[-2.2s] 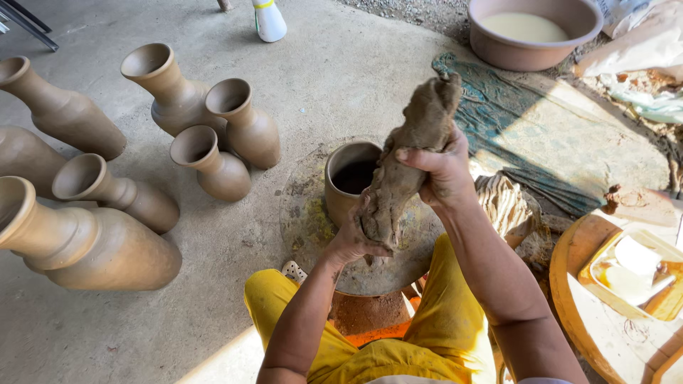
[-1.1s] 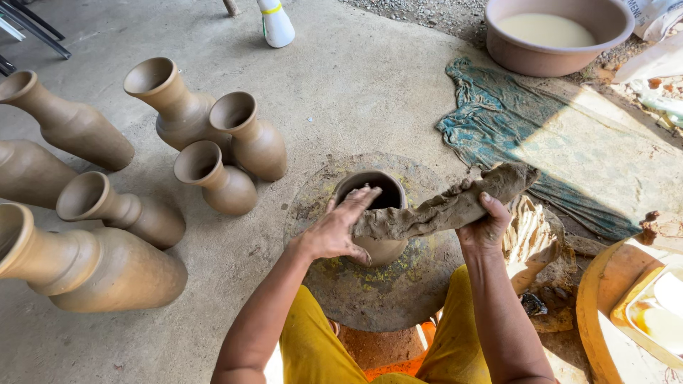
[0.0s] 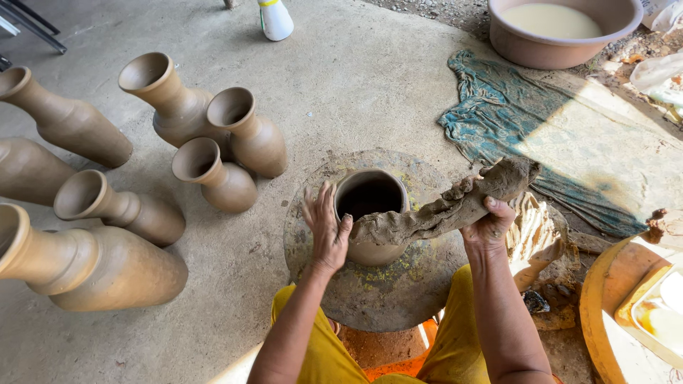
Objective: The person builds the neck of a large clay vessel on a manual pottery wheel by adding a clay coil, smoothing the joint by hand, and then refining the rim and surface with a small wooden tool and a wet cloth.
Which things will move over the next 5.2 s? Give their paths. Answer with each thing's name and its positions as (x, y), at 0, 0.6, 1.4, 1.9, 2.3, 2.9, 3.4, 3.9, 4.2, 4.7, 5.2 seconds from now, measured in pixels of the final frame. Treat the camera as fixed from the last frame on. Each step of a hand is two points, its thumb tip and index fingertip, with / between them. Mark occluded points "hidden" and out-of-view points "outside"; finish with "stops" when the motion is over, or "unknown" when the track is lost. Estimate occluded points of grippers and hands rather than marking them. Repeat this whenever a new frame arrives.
thick clay coil: (448, 208) (448, 198) (442, 173) (439, 160) (439, 150) (421, 168) (427, 174) (433, 183) (427, 183) (422, 188) (418, 190)
left hand: (350, 215)/(332, 181) (370, 259)/(391, 195) (396, 246)/(387, 175) (405, 236)/(383, 166) (413, 228)/(389, 156) (313, 247)/(290, 237) (323, 258)/(302, 247) (383, 243)/(390, 167) (379, 241)/(391, 172) stops
right hand: (486, 197)/(486, 170) (478, 184)/(473, 156) (466, 154)/(458, 136) (454, 140)/(449, 123) (450, 133)/(447, 121) (462, 128)/(449, 112) (476, 145)/(493, 109) (463, 142)/(484, 122) (457, 142)/(476, 126) (451, 145)/(468, 135) (448, 147)/(463, 140)

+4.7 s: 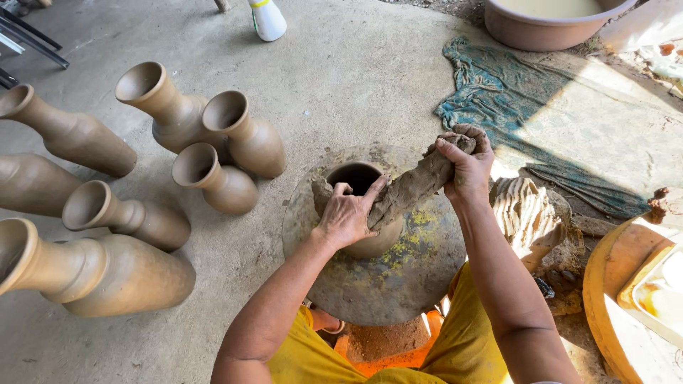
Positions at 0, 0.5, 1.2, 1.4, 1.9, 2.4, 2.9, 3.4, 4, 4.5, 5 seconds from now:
thick clay coil: (416, 183) (412, 186) (408, 186) (409, 184) (404, 185) (389, 196) (387, 201) (403, 199) (402, 198) (403, 198) (398, 194)
left hand: (375, 237)/(381, 173) (376, 237)/(383, 171) (389, 240)/(385, 164) (386, 230)/(382, 165) (392, 229)/(385, 161) (317, 227)/(284, 221) (307, 247)/(296, 243) (373, 247)/(392, 172) (370, 246)/(391, 175) (386, 244)/(393, 167) (396, 247)/(391, 164)
right hand: (442, 139)/(458, 128) (439, 142)/(453, 134) (434, 143)/(441, 136) (431, 145)/(440, 136) (424, 145)/(432, 135) (425, 151)/(434, 137) (433, 185)/(436, 159) (423, 189)/(431, 169) (412, 192)/(420, 175) (410, 186)/(417, 170) (429, 197)/(450, 187)

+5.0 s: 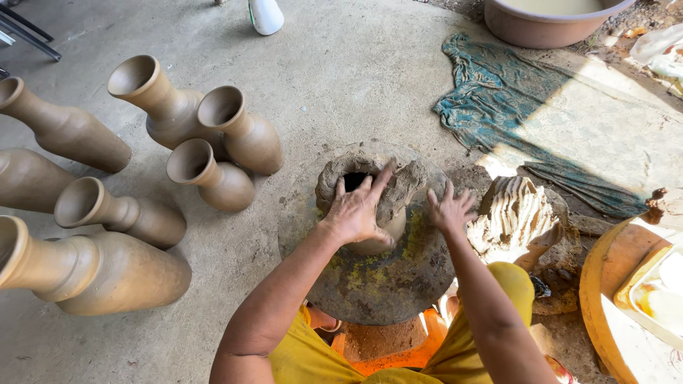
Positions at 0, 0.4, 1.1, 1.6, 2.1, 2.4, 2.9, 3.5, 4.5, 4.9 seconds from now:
small lump of clay: hidden hidden hidden hidden (530, 140) (511, 179) hidden hidden hidden hidden
left hand: (395, 241)/(389, 158) (388, 226)/(380, 155) (388, 245)/(382, 160) (381, 233)/(373, 162) (368, 239)/(374, 170) (365, 234)/(369, 166) (372, 247)/(379, 170) (372, 245)/(382, 169) (370, 255)/(382, 172) (362, 216)/(383, 173)
right hand: (428, 190)/(450, 180) (426, 206)/(451, 194) (428, 194)/(445, 165) (395, 206)/(390, 180) (520, 155)/(522, 133) (486, 196)/(508, 170) (412, 210)/(430, 192) (420, 192)/(433, 179) (416, 171)/(395, 173) (402, 171)/(382, 174)

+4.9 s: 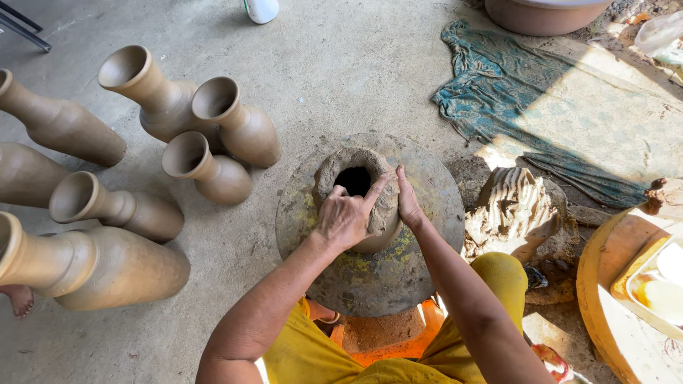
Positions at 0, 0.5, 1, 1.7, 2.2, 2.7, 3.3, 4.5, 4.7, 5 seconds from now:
left hand: (362, 214)/(384, 171) (381, 231)/(380, 168) (380, 244)/(378, 168) (387, 229)/(378, 161) (380, 236)/(380, 165) (380, 239)/(382, 167) (394, 226)/(370, 165) (339, 145)/(339, 138) (338, 149)/(340, 137) (340, 164)/(324, 133)
right hand: (403, 168)/(382, 171) (404, 174)/(382, 177) (401, 168)/(379, 174) (405, 181)/(385, 182) (403, 174)/(394, 173) (401, 189)/(391, 184) (402, 202)/(403, 194) (383, 160)/(377, 142) (381, 160)/(373, 142) (398, 161)/(402, 151)

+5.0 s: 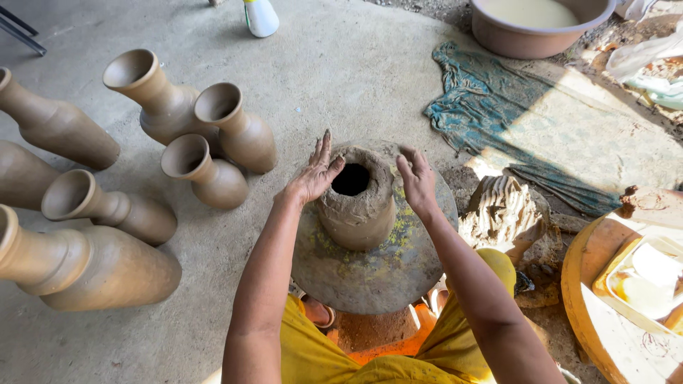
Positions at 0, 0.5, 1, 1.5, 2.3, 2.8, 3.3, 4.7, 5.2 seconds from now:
left hand: (342, 160)/(326, 131) (368, 205)/(369, 161) (389, 191)/(386, 158) (391, 185)/(377, 146) (389, 198)/(382, 160) (389, 203)/(379, 149) (378, 203)/(376, 164) (371, 193)/(373, 160) (380, 201)/(383, 162)
right hand: (397, 159)/(400, 150) (399, 180)/(398, 173) (396, 206)/(400, 194) (352, 291)/(351, 294) (397, 204)/(401, 197) (355, 288)/(345, 294) (409, 184)/(408, 173) (411, 186)/(409, 172) (387, 208)/(396, 198)

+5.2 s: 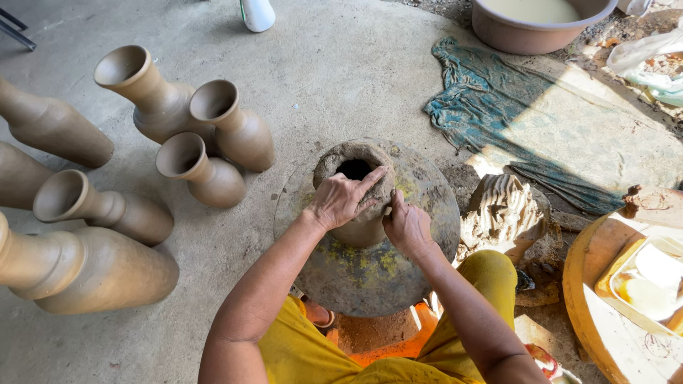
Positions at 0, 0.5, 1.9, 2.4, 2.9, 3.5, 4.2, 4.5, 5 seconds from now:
left hand: (381, 205)/(384, 166) (387, 192)/(383, 155) (282, 256)/(257, 228) (305, 255)/(288, 225) (307, 177)/(301, 142) (363, 180)/(364, 130) (349, 156)/(381, 125) (353, 129)/(381, 104) (362, 144)/(382, 111)
right hand: (388, 211)/(397, 201) (372, 228)/(383, 216) (572, 227)/(592, 219) (541, 230)/(547, 194) (437, 154)/(434, 135) (408, 245)/(424, 216) (407, 280)/(412, 262) (397, 291)/(398, 268) (401, 276)/(412, 253)

